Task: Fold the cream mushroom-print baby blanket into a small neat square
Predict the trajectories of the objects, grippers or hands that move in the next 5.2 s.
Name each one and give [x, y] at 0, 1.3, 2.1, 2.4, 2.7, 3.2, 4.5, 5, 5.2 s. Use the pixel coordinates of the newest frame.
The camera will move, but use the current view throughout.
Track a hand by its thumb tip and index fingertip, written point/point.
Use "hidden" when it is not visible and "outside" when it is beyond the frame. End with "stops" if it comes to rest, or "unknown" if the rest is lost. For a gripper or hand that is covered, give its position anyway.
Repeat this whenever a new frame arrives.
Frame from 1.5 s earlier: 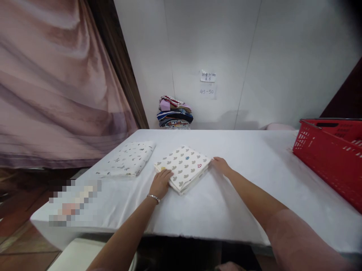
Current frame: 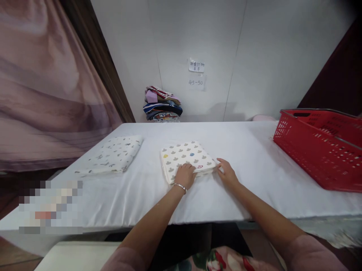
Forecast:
left hand: [196, 173]/[196, 170] [194, 166]/[193, 166] [195, 166]/[194, 166] [188, 160]/[185, 159] [183, 161]/[179, 157] [183, 163]/[180, 158] stops
right hand: [218, 170]/[215, 168] [207, 169]/[206, 170] [204, 168]/[204, 169] [204, 168]/[204, 169] [202, 168]/[202, 169] [205, 174]/[206, 176] [181, 182]/[183, 184] [194, 178]/[194, 179] [206, 176]/[205, 177]

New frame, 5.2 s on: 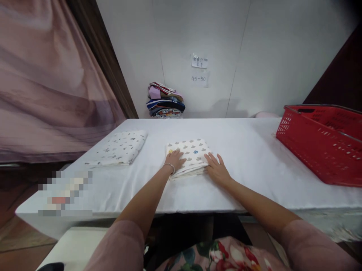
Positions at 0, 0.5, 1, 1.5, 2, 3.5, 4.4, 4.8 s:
left hand: [185, 159]/[183, 153] [185, 159]/[183, 153] [212, 172]/[213, 171] [214, 167]/[216, 166] [215, 168]/[216, 166] [216, 171]/[217, 171] [196, 175]/[198, 169] [179, 173]/[181, 171]
right hand: [208, 169]/[207, 170] [215, 169]/[214, 171] [221, 167]/[216, 163] [220, 166]/[217, 159] [219, 168]/[215, 161] [205, 149]/[207, 145] [197, 158]/[195, 150] [200, 168]/[197, 160]

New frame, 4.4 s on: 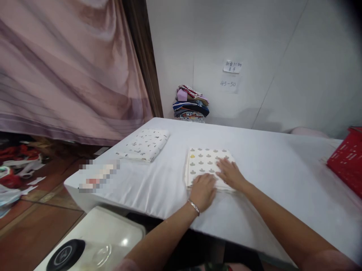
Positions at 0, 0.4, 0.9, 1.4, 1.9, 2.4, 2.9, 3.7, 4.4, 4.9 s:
cream mushroom-print baby blanket: [210, 168] [211, 168] [213, 168] [222, 171] [227, 170] [225, 169] [229, 168] [227, 170] [231, 170] [231, 169]
left hand: [217, 190]/[219, 184] [198, 183]/[200, 181] [191, 173]/[185, 167] [217, 190]/[215, 189] [199, 162]/[194, 160] [196, 163]/[194, 159] [212, 176]/[206, 174] [211, 167]/[207, 174] [204, 142]/[206, 147] [219, 155]/[217, 149]
right hand: [219, 170]/[217, 160] [221, 183]/[218, 172] [240, 180]/[242, 173] [251, 164]/[246, 156] [229, 198]/[224, 187] [231, 200]/[223, 193] [259, 193]/[247, 185] [247, 179]/[246, 169] [221, 183]/[217, 173] [222, 180]/[218, 171]

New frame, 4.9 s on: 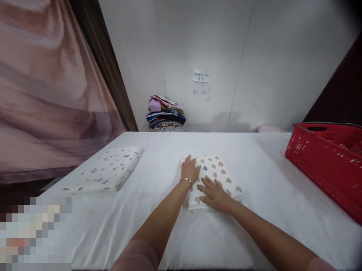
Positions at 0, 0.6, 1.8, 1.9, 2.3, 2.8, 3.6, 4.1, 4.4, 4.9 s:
left hand: [198, 167]/[195, 160] [192, 174]/[184, 167] [196, 206]/[196, 199] [194, 205]/[195, 200] [191, 204]/[193, 199] [192, 208]/[200, 203] [202, 214]/[205, 210] [202, 215]/[204, 211] [206, 198]/[202, 186] [205, 202]/[202, 188]
right hand: [201, 196]/[198, 185] [227, 180]/[228, 172] [238, 194]/[244, 200] [238, 192]/[244, 199] [236, 201]/[243, 207] [240, 199]/[244, 205] [222, 214]/[219, 210] [226, 212]/[217, 210] [228, 216]/[218, 214] [209, 177]/[211, 168]

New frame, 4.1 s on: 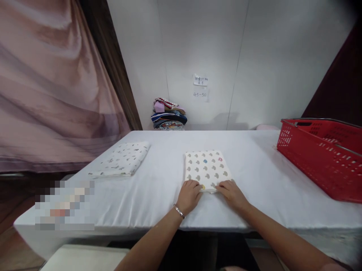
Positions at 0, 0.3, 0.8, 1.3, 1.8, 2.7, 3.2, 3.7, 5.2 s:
cream mushroom-print baby blanket: [207, 169] [207, 168] [206, 171] [206, 171] [206, 171] [194, 167] [195, 169] stops
left hand: [202, 190]/[203, 188] [205, 178]/[202, 170] [205, 182]/[202, 173] [199, 163]/[194, 157] [195, 169]/[186, 167] [180, 158]/[176, 156] [178, 159]/[176, 157] [180, 189]/[181, 183] [178, 187]/[180, 183]
right hand: [221, 189]/[215, 188] [223, 192]/[215, 191] [208, 165]/[209, 158] [208, 166]/[209, 160] [222, 169]/[225, 160] [215, 163]/[216, 158] [216, 174]/[215, 168] [205, 187]/[200, 182] [202, 187]/[197, 185]

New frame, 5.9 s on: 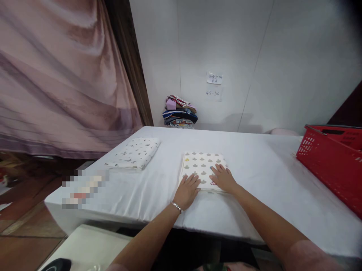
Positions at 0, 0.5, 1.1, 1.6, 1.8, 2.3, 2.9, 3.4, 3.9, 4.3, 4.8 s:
left hand: [200, 188]/[201, 181] [198, 177]/[195, 169] [190, 160]/[186, 161] [190, 158]/[186, 162] [189, 157]/[186, 159] [189, 159]/[186, 161] [187, 156]/[185, 159] [186, 165]/[183, 164] [196, 172]/[193, 166] unknown
right hand: [212, 176]/[211, 168] [210, 164]/[211, 157] [211, 165]/[212, 158] [211, 165]/[212, 159] [211, 165]/[212, 158] [211, 165]/[211, 159] [211, 165]/[211, 159] [203, 175]/[203, 168] [208, 167]/[209, 160] [219, 159]/[221, 154] [214, 155]/[214, 155]

